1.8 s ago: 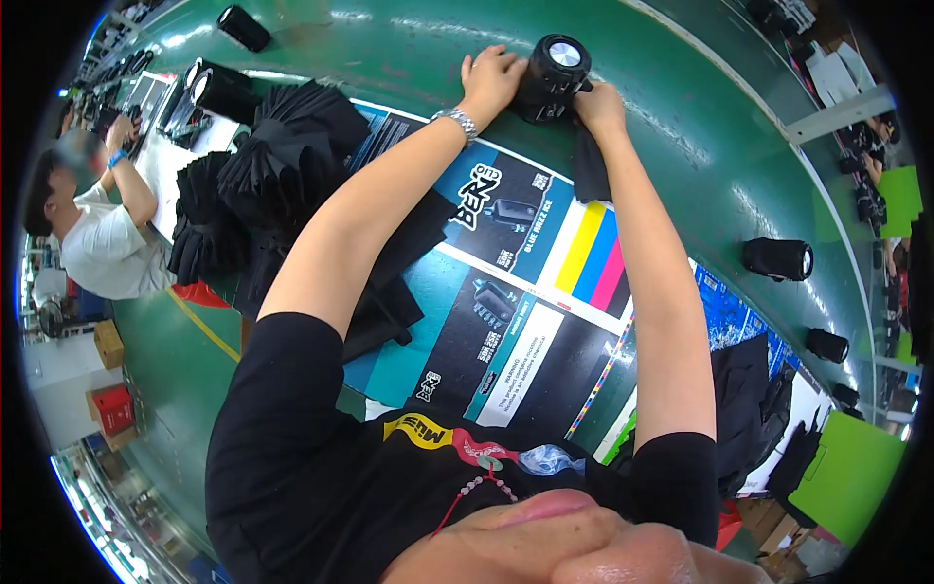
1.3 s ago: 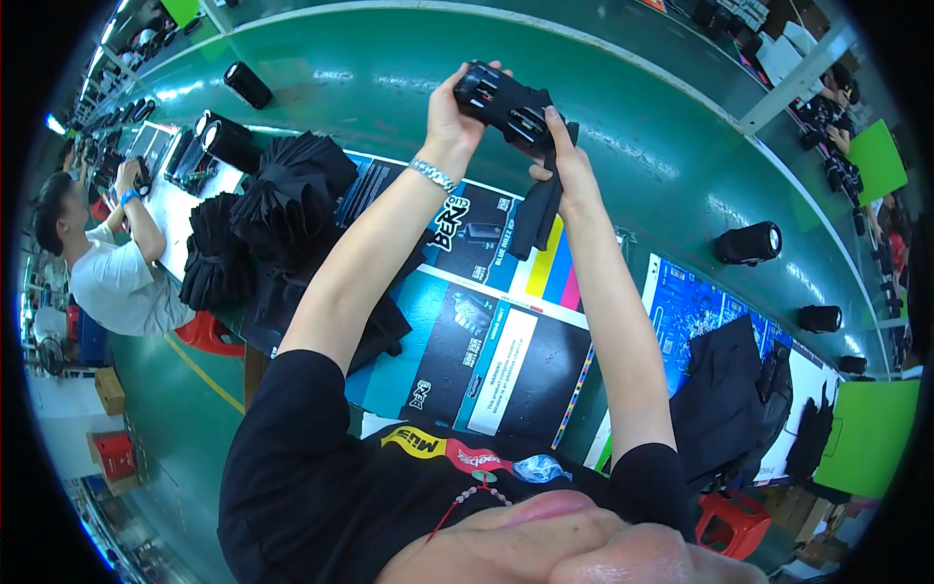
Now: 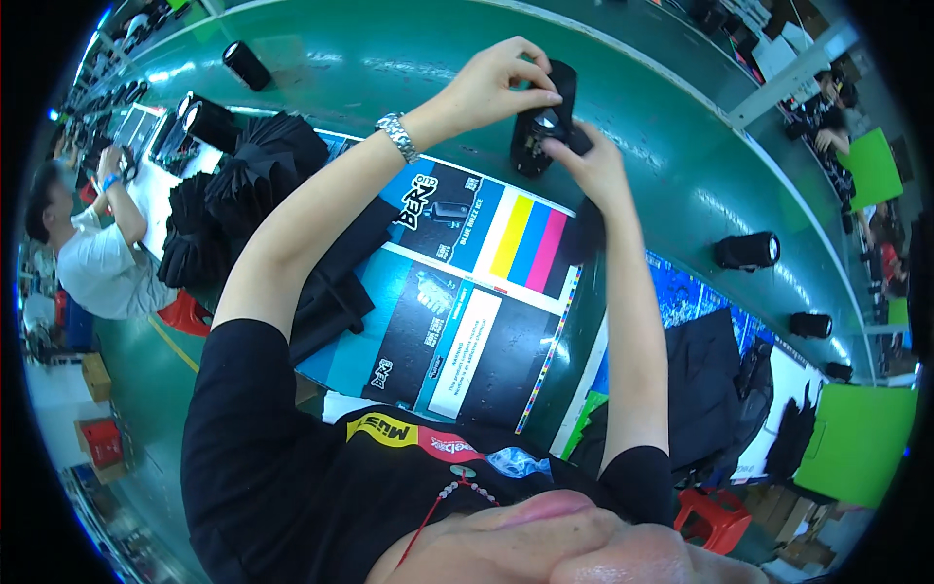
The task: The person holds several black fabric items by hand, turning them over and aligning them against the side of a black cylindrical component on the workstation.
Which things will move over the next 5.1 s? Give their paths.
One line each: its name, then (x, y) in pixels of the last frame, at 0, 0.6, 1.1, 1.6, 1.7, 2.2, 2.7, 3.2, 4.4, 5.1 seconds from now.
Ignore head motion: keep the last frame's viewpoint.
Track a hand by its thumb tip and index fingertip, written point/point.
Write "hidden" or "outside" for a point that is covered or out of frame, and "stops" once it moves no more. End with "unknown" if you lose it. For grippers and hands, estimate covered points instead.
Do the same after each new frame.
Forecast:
black cylindrical speaker: (540, 128) (576, 149) (721, 247) stops
black cylindrical speaker: (247, 66) (247, 66) (247, 66) (247, 66) (247, 66) (247, 66) (247, 66) (247, 66) (396, 104) (437, 105)
black fabric sleeve: (549, 102) (572, 160) (717, 248) stops
black fabric sleeve: (584, 226) (566, 198) (594, 209) (446, 262) (430, 228) (445, 253) (382, 201) (287, 56) (437, 82) (456, 114)
black fabric sleeve: (588, 231) hidden hidden (491, 259) (477, 267) (489, 290) (443, 226) (341, 77) (482, 135) (510, 161)
left hand: (554, 95)/(551, 85) (563, 82)/(595, 110) (553, 107)/(562, 122) (462, 196)/(472, 199) (417, 171)/(439, 179) (433, 205)/(463, 195) (357, 174)/(375, 174) (280, 25)/(286, 20) (400, 76)/(406, 80) (434, 86)/(431, 90)
right hand: (552, 143)/(569, 135) (615, 104)/(597, 111) (651, 145)/(640, 157) (516, 170)/(486, 178) (500, 183)/(478, 184) (463, 228)/(477, 212) (401, 155)/(411, 160) (294, 42)/(308, 36) (445, 66)/(444, 69) (471, 98)/(468, 105)

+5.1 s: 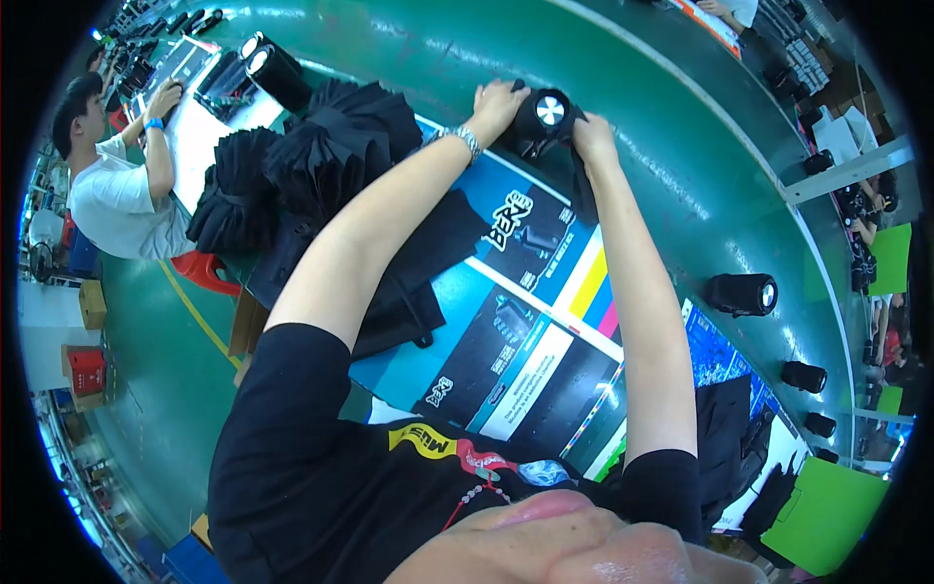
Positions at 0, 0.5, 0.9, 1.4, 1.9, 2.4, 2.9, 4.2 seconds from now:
black cylindrical speaker: (539, 123) (559, 124) (607, 115) (641, 171) (677, 193) (680, 207) (679, 197) (761, 313)
black fabric sleeve: (537, 128) (558, 136) (622, 113) (640, 177) (683, 190) (693, 192) (677, 205) (758, 315)
black fabric sleeve: (584, 190) (579, 177) (612, 212) (627, 224) (638, 234) (677, 255) (652, 220) (689, 313)
left hand: (520, 94)/(514, 96) (519, 66)/(549, 84) (504, 53)/(543, 64) (635, 115)/(619, 113) (651, 122)/(644, 115) (668, 157)/(671, 148) (660, 119)/(679, 149) (265, 76)/(283, 48)
right hand: (558, 117)/(553, 122) (570, 132)/(570, 139) (632, 127)/(634, 129) (613, 155)/(654, 137) (624, 154)/(653, 149) (649, 192)/(667, 169) (696, 140)/(677, 143) (739, 284)/(726, 277)

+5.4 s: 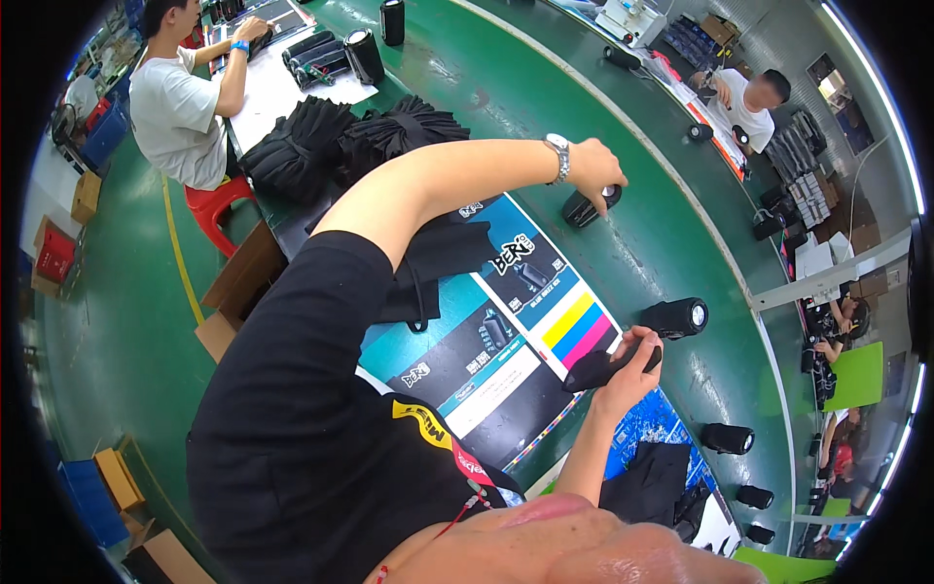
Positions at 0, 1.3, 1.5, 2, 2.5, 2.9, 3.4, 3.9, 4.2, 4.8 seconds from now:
black cylindrical speaker: (590, 203) (627, 235) (627, 235) (623, 246) (620, 253) (624, 257) (631, 270) (646, 269) (653, 279) (634, 273)
black fabric sleeve: (601, 368) (548, 318) (543, 321) (635, 245) (638, 235) (639, 238) (642, 254) (640, 268) (645, 280) (640, 266)
left hand: (596, 213)/(613, 184) (548, 293)/(559, 307) (547, 312)/(559, 316) (627, 230)/(635, 229) (630, 212)/(633, 214) (631, 224)/(630, 228) (662, 224)/(657, 238) (641, 255)/(636, 252) (659, 256)/(655, 250) (594, 206)/(603, 213)
right hand: (657, 334)/(635, 328) (584, 326)/(585, 314) (574, 325)/(575, 311) (667, 256)/(666, 249) (660, 235)/(656, 232) (660, 242)/(656, 244) (653, 258)/(649, 263) (659, 286)/(649, 289) (657, 300)/(654, 297) (660, 281)/(659, 277)

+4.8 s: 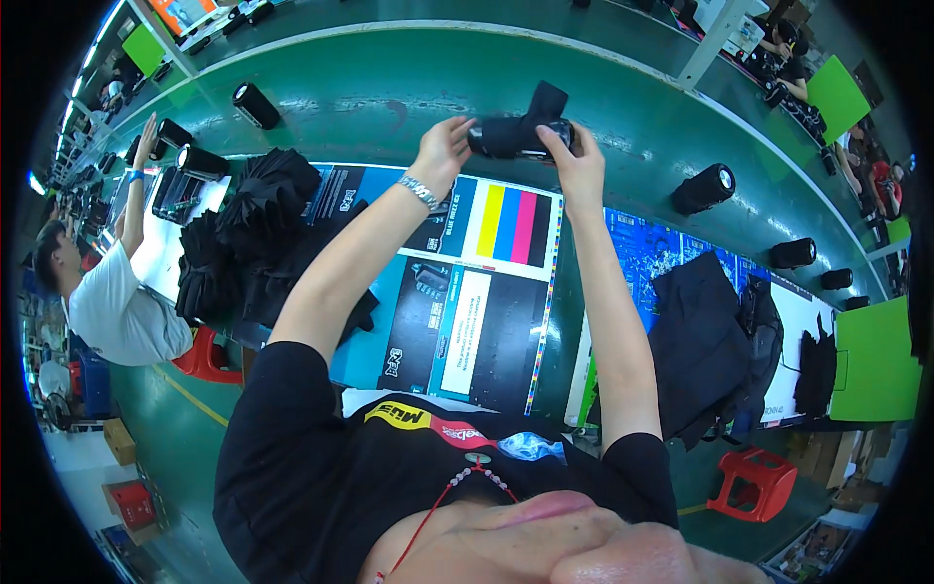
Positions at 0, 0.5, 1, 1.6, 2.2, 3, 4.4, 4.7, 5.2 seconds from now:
black cylindrical speaker: (521, 139) (516, 126) (535, 128) (547, 126) (567, 141) hidden hidden hidden hidden
black fabric sleeve: (525, 128) (514, 133) (531, 135) (547, 119) (566, 152) hidden hidden hidden hidden
left hand: (448, 114)/(463, 112) (525, 83)/(519, 90) (551, 87)/(539, 85) (566, 91)/(561, 83) (547, 86)/(577, 106) (412, 192)/(404, 177) (376, 231)/(371, 212) stops
right hand: (543, 127)/(547, 124) (505, 113)/(541, 95) (520, 115)/(549, 107) (545, 118)/(567, 108) (593, 95)/(568, 102) (631, 173)/(619, 172) (513, 219)/(517, 220) stops

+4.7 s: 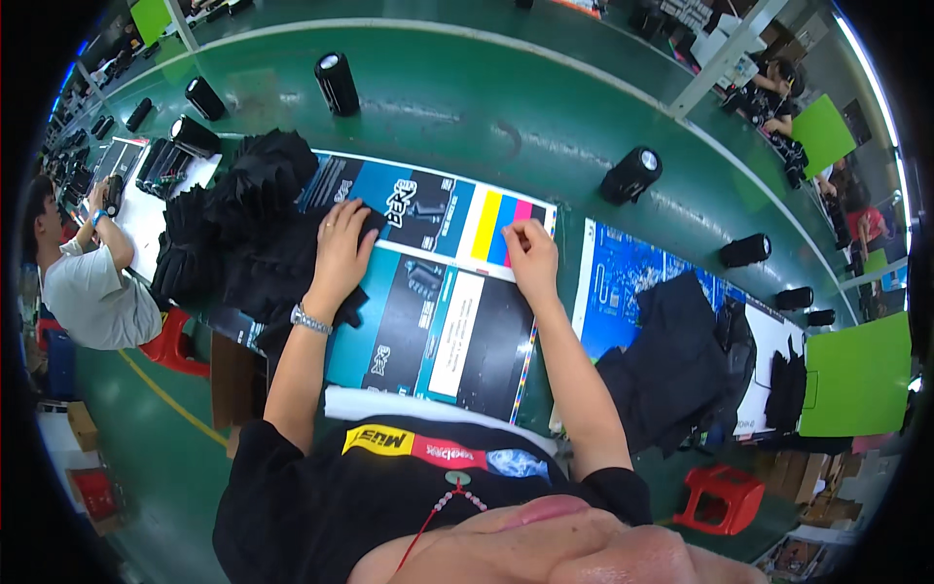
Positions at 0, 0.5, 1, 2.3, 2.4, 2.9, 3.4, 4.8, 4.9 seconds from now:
black cylindrical speaker: (337, 83) (337, 83) (337, 83) (337, 83) (337, 83) (337, 83) (427, 104) (459, 105) (467, 104)
black fabric sleeve: (324, 255) (324, 255) (352, 219) (440, 254) (419, 223) (398, 82) (460, 89) (462, 112) (472, 108)
left hand: (370, 232)/(364, 209) (373, 230)/(364, 205) (349, 184)/(348, 182) (424, 223)/(441, 227) (397, 185)/(411, 184) (386, 56)/(386, 55) (442, 78)/(448, 81) (426, 80)/(468, 78) (418, 89)/(459, 74)
right hand: (508, 230)/(511, 232) (508, 225)/(511, 227) (510, 223)/(512, 226) (463, 215)/(470, 207) (438, 188)/(444, 181) (421, 61)/(427, 59) (481, 70)/(478, 70) (505, 113)/(483, 121) (505, 114)/(481, 122)

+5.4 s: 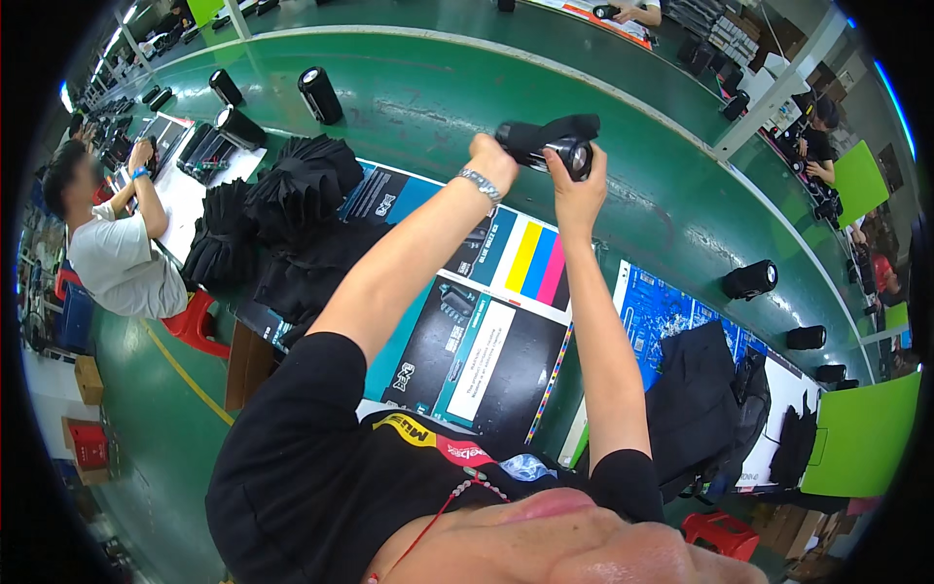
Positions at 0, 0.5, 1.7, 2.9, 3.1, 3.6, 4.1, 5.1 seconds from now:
black cylindrical speaker: (546, 149) (571, 164) (595, 183) (644, 215) stops
black fabric sleeve: (549, 139) (562, 170) (589, 194) (639, 219) stops
black fabric piece: (696, 371) (696, 371) (696, 371) (700, 382) (694, 382) (704, 383) (698, 361) (666, 390)
left hand: (483, 129)/(508, 122) (586, 120)/(583, 124) (586, 128)/(612, 156) (382, 292)/(375, 252) (388, 276)/(375, 237) (380, 270)/(384, 243) (445, 291)/(451, 262) (405, 270)/(383, 261)
right hand: (558, 152)/(590, 148) (559, 149)/(585, 132) (630, 148)/(602, 149) (676, 416)/(695, 403) (683, 397)/(689, 390) (691, 384)/(701, 382) (721, 352)/(716, 348) (670, 324)/(682, 316)

